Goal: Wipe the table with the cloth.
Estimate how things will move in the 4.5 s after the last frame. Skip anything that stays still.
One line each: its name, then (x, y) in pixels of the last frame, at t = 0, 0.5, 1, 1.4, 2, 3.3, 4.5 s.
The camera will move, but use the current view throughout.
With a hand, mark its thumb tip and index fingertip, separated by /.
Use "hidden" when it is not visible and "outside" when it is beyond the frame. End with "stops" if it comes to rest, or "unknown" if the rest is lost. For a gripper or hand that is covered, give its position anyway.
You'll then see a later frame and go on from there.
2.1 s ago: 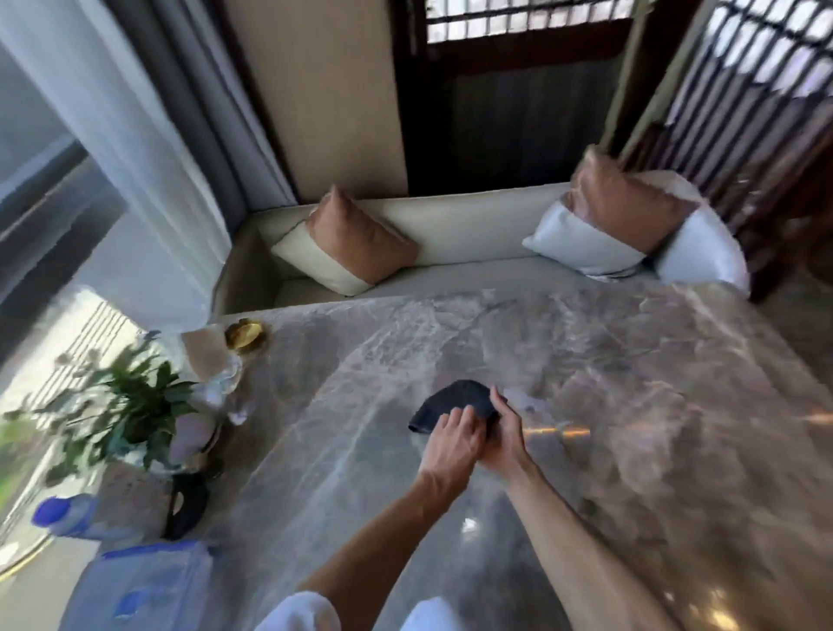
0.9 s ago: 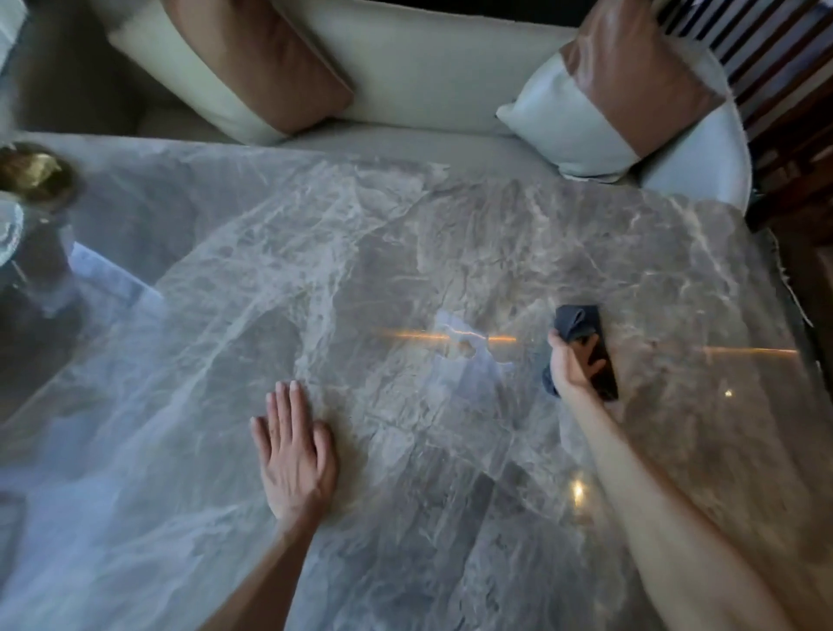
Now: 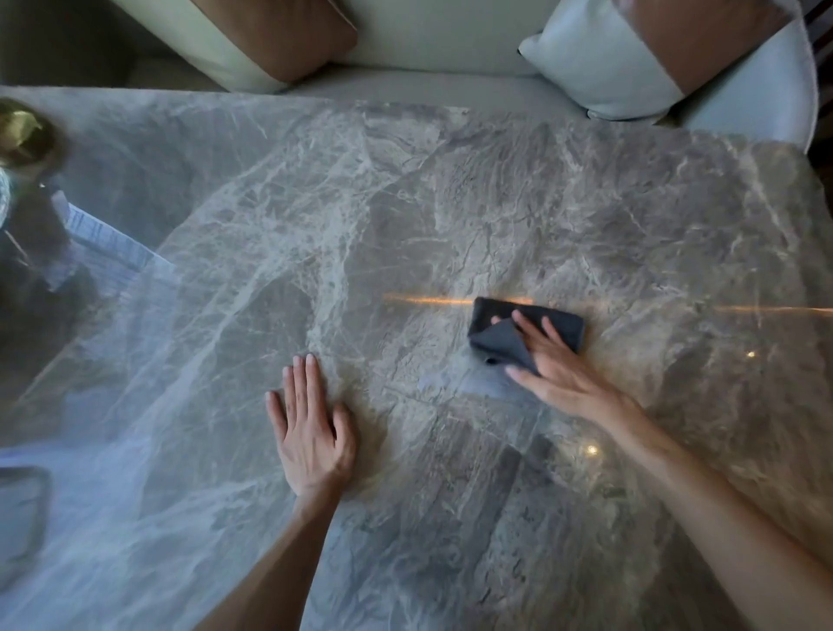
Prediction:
dark folded cloth: (525, 334) (508, 356) (504, 384) (455, 365) (464, 436) (500, 330) (439, 462)
right hand: (506, 365)/(491, 323) (460, 344)/(489, 322) (474, 421)/(462, 380) (404, 380)/(419, 342) (424, 474)/(422, 428) (460, 337)/(471, 307) (398, 493)/(387, 452)

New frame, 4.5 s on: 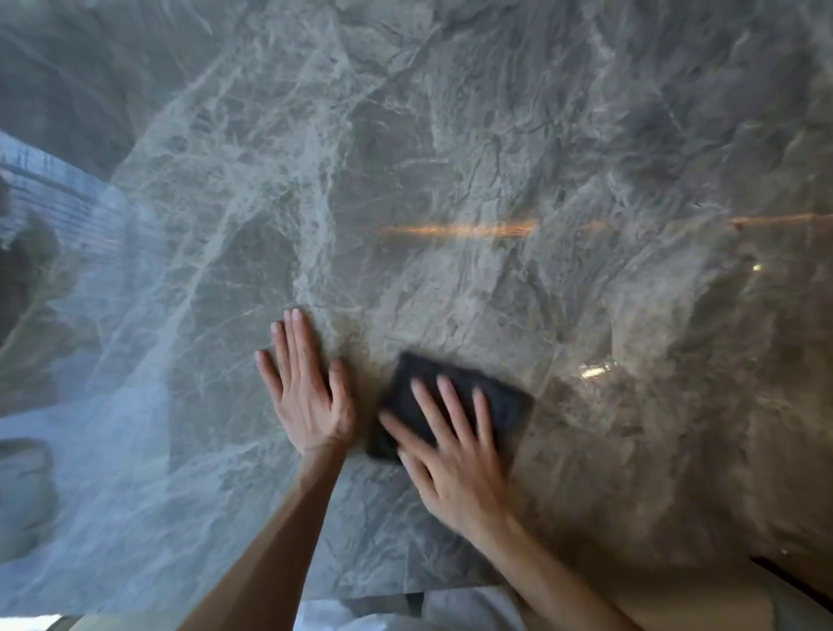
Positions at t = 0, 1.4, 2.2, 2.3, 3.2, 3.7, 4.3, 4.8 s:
dark folded cloth: (449, 414) (417, 263) (425, 422) (514, 486) (433, 514) (629, 585) outside outside
left hand: (332, 356)/(292, 316) (328, 355)/(290, 316) (331, 358)/(290, 319) (333, 358)/(291, 318) (275, 436)/(207, 399) (230, 569)/(156, 531) (69, 575)/(146, 537) outside
right hand: (408, 447)/(393, 408) (383, 300)/(374, 253) (396, 464)/(371, 428) (482, 524)/(460, 489) (434, 575)/(398, 542) outside/(603, 580) outside outside

